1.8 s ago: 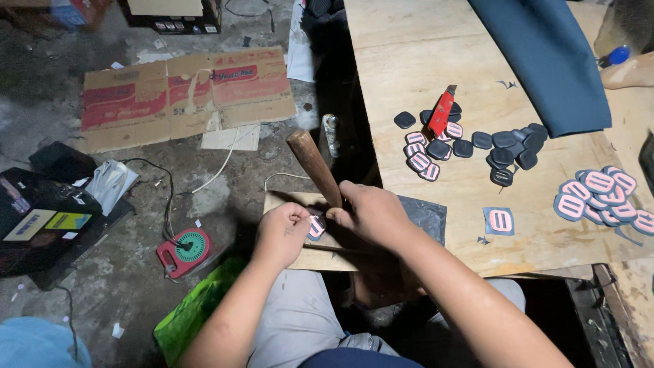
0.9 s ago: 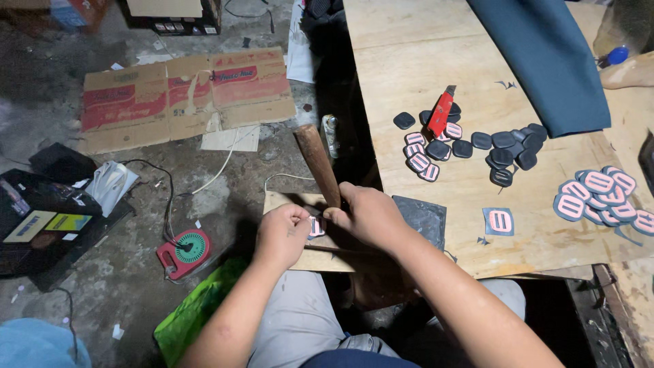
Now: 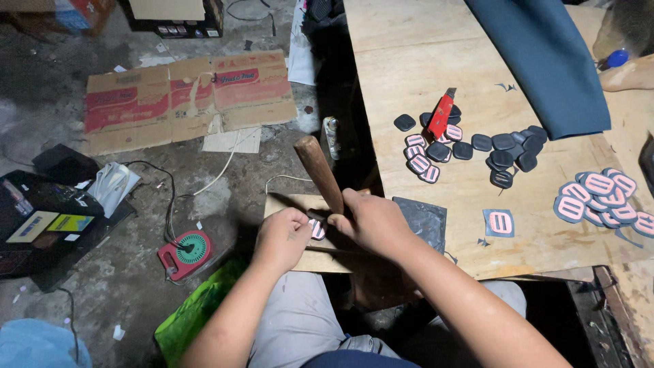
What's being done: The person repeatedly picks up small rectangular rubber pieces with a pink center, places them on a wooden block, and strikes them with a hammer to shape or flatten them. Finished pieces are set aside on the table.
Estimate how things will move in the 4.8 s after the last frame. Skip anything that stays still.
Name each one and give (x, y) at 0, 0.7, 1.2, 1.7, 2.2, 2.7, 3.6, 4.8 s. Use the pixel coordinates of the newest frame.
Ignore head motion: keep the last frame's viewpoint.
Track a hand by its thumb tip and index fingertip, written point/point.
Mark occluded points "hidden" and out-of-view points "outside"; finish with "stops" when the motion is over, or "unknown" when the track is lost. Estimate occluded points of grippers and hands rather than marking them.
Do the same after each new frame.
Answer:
wooden-handled hammer: (327, 185) (327, 185) (333, 188) (339, 187) (334, 183) (334, 185) (319, 185) (453, 262)
black rubber piece with pink center: (316, 229) (316, 230) (317, 231) (316, 228) (316, 231) (316, 232) (315, 230) (339, 238)
left hand: (308, 226)/(305, 225) (308, 225)/(306, 222) (308, 226)/(306, 223) (308, 226)/(310, 226) (307, 224)/(310, 223) (308, 225)/(307, 224) (313, 226)/(312, 223) (343, 254)/(334, 236)
right hand: (333, 219)/(347, 205) (332, 220)/(341, 203) (334, 226)/(348, 209) (338, 227)/(350, 210) (333, 222)/(348, 208) (336, 223)/(349, 208) (330, 219)/(341, 202) (453, 266)/(445, 237)

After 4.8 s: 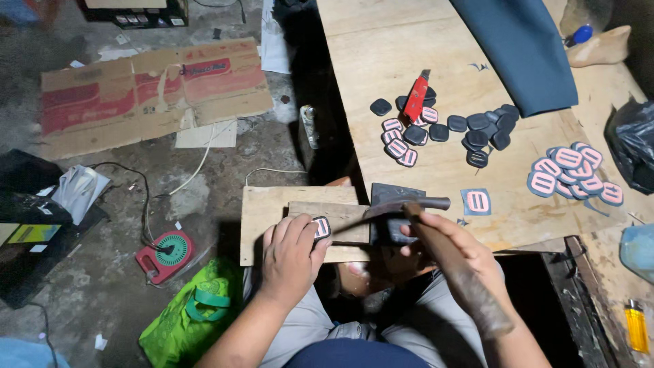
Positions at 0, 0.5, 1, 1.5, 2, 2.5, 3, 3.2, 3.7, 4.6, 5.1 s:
wooden-handled hammer: (434, 243) (410, 261) (385, 254) (400, 250) (400, 256) (405, 254) (382, 258) (389, 248) (388, 258) (424, 224) (428, 233)
black rubber piece with pink center: (321, 228) (348, 238) (349, 239) (347, 238) (351, 232) (350, 234) (346, 232) (346, 233) (348, 231) (348, 236) (455, 164)
left hand: (326, 244)/(317, 226) (348, 255)/(351, 243) (343, 255)/(346, 247) (346, 256)/(350, 240) (350, 248)/(349, 240) (351, 249)/(347, 233) (352, 250)/(343, 218) (346, 246)/(343, 217) (357, 246)/(346, 225) (340, 242)/(342, 232) (339, 224)/(334, 216)
right hand: (434, 248)/(426, 219) (403, 276)/(406, 240) (377, 264)/(377, 232) (393, 262)/(395, 226) (389, 266)/(385, 232) (395, 257)/(394, 229) (375, 268)/(374, 245) (387, 262)/(389, 232) (385, 269)/(388, 244) (415, 240)/(424, 214) (465, 164)/(460, 160)

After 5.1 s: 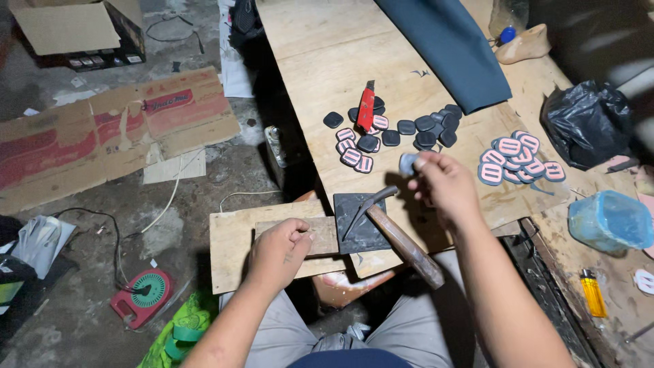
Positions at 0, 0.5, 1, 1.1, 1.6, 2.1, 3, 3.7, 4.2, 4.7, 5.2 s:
wooden-handled hammer: (393, 234) (393, 234) (393, 234) (393, 234) (400, 223) (342, 180) (257, 182) (270, 187) (255, 187) (272, 181) (255, 188)
black rubber piece with pink center: (410, 165) (415, 135) stops
black rubber piece with pink center: (490, 174) (489, 174) (386, 213) (347, 252) (261, 240) (264, 235) (265, 237) stops
left hand: (310, 237)/(305, 231) (307, 238)/(302, 233) (321, 240)/(320, 229) (335, 253)/(338, 239) (261, 239)/(266, 233) (266, 233)/(266, 225) (262, 231)/(263, 227) (263, 233)/(262, 229) stops
right hand: (422, 163)/(418, 160) (481, 175)/(508, 174) (391, 226)/(400, 214) (355, 263)/(362, 242) (434, 259)/(442, 228) (340, 205)/(348, 190) (272, 219)/(286, 200) (283, 225)/(298, 205) (277, 223)/(286, 203) (279, 220)/(297, 204) (272, 222)/(283, 204)

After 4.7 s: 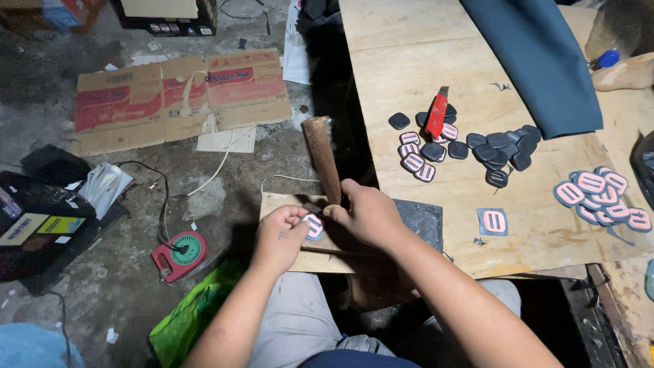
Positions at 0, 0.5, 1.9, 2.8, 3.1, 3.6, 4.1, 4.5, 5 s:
wooden-handled hammer: (328, 172) (311, 176) (319, 182) (312, 180) (316, 185) (321, 182) (325, 181) stops

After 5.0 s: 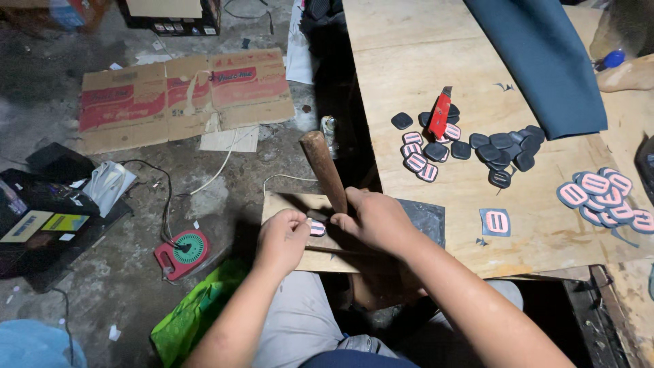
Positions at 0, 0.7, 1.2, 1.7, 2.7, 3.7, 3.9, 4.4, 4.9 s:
wooden-handled hammer: (331, 182) (311, 176) (317, 179) (320, 175) (327, 183) (328, 191) (328, 182) (315, 185) (365, 186)
right hand: (333, 220)/(346, 203) (329, 212)/(341, 197) (329, 213)/(342, 198) (328, 213)/(340, 197) (330, 221)/(340, 202) (336, 225)/(346, 207) (332, 220)/(344, 204) (327, 219)/(338, 202) (353, 217)/(361, 203)

